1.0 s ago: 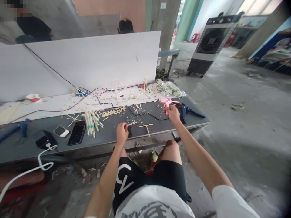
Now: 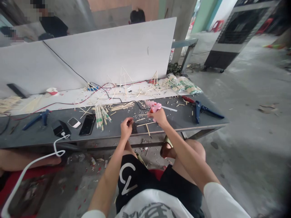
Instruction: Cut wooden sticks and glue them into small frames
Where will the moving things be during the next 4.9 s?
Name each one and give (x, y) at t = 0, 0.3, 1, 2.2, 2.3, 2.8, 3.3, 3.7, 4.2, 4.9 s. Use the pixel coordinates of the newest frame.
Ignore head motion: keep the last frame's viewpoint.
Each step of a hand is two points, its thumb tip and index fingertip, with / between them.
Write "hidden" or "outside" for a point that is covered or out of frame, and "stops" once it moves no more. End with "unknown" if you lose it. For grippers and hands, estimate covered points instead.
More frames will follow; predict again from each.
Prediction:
pink hot glue gun: (154, 107) (185, 98) (207, 85) (158, 106) stops
left hand: (133, 121)/(133, 119) (136, 121)/(137, 120) (144, 121)/(144, 123) (140, 104)/(139, 105) stops
right hand: (148, 114)/(150, 114) (173, 101)/(175, 102) (190, 86)/(193, 87) (151, 108)/(151, 106) (151, 108)/(149, 105) (154, 111)/(156, 112) stops

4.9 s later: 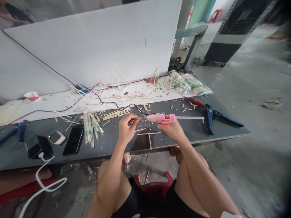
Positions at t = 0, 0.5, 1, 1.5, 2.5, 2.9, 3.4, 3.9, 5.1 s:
pink hot glue gun: (162, 118) (162, 118) (168, 110) (167, 111) (170, 114) stops
short wooden stick: (142, 117) (143, 118) (137, 118) (136, 119) (138, 121) (139, 124) (139, 124) (142, 129) (145, 131)
left hand: (140, 119)/(139, 120) (140, 119)/(140, 119) (138, 118)/(137, 118) (138, 119)/(137, 118) (139, 121)/(140, 120) (139, 124)/(142, 123) (139, 124)/(142, 123) (141, 129)/(144, 129) (141, 134)/(144, 135)
right hand: (160, 126)/(162, 126) (160, 126)/(163, 127) (162, 115)/(165, 116) (165, 112)/(166, 115) (153, 123)/(154, 125) (148, 128)/(149, 131) (148, 129)/(149, 132) (148, 129)/(149, 132) (146, 132)/(147, 133)

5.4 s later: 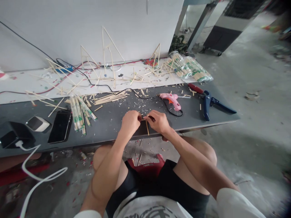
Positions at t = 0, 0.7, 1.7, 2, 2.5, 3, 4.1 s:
T-shaped wooden stick frame: (146, 123) (147, 122) (148, 123) (148, 123) (159, 117) (158, 114) (152, 124)
short wooden stick: (143, 117) (145, 118) (148, 119) (148, 118) (161, 111) (159, 108) (152, 119)
left hand: (136, 120)/(142, 121) (138, 120)/(142, 119) (149, 116)/(149, 115) (148, 116)/(149, 116) (150, 116)/(153, 110) (149, 112)/(153, 113) (144, 123)/(145, 124)
right hand: (145, 117)/(148, 119) (147, 117)/(149, 112) (158, 111)/(151, 111) (157, 110)/(152, 111) (166, 104)/(163, 105) (170, 104)/(167, 105) (155, 122)/(153, 117)

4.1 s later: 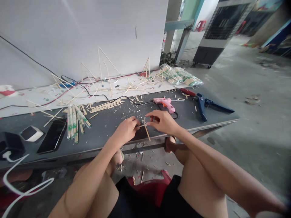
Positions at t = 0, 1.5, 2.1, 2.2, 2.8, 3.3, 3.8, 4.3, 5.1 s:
T-shaped wooden stick frame: (145, 126) (144, 127) (144, 128) (144, 128) (144, 128) (144, 127) (143, 127) (144, 127) (142, 121)
left hand: (137, 126)/(139, 127) (137, 126)/(141, 128) (137, 126)/(141, 128) (137, 126)/(141, 128) (137, 126)/(141, 129) (136, 126)/(141, 128) (137, 126)/(141, 129) (142, 122)/(143, 118) (133, 112)/(132, 112)
right hand: (148, 123)/(146, 118) (145, 123)/(143, 125) (145, 123)/(142, 125) (145, 123)/(143, 125) (145, 123)/(143, 125) (145, 122)/(143, 125) (147, 122)/(144, 122) (154, 118)/(152, 119) (152, 126)/(148, 118)

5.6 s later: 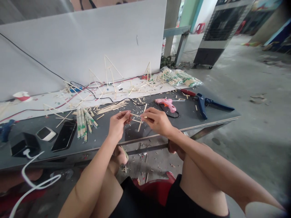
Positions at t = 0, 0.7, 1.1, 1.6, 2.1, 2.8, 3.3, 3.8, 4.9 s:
pink hot glue gun: (166, 104) (166, 104) (166, 104) (166, 104) (166, 104) (166, 104) (166, 104) (170, 91) (164, 104)
T-shaped wooden stick frame: (142, 117) (150, 96) (141, 113) (133, 124) stops
short wooden stick: (136, 121) (140, 121) (113, 106) (123, 114) (123, 113) (122, 112) (122, 112) (119, 108) (137, 109)
left hand: (131, 112)/(130, 113) (139, 119)/(140, 120) (114, 109)/(117, 106) (131, 117)/(131, 113) (128, 112)/(128, 113) (127, 111)/(127, 113) (127, 112)/(127, 113) (124, 109)/(123, 106) (134, 111)/(135, 111)
right hand: (144, 118)/(140, 118) (151, 89)/(151, 90) (142, 107)/(142, 108) (137, 121)/(135, 118) (138, 126)/(137, 128) (183, 93)/(184, 97) (170, 100)/(175, 107) (170, 98)/(173, 97) (159, 114)/(164, 114)

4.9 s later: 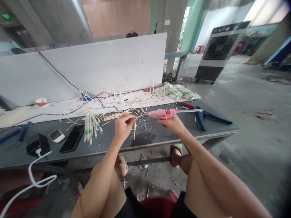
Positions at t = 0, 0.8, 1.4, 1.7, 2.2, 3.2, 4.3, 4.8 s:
pink hot glue gun: (163, 114) (163, 114) (163, 114) (162, 114) (166, 110) (169, 117) stops
short wooden stick: (139, 116) (139, 117) (139, 117) (140, 117) (137, 115) (147, 113) (140, 130) (138, 129)
left hand: (137, 118)/(137, 118) (137, 118)/(138, 119) (137, 118)/(138, 119) (137, 118)/(138, 119) (136, 117)/(137, 118) (137, 118)/(137, 120) (131, 129)/(133, 130) (131, 129)/(133, 130)
right hand: (159, 122)/(163, 122) (159, 122)/(162, 122) (161, 122)/(163, 122) (160, 123)/(163, 123) (158, 117)/(162, 118) (147, 112)/(146, 114) (144, 129)/(143, 131) (142, 128)/(141, 131)

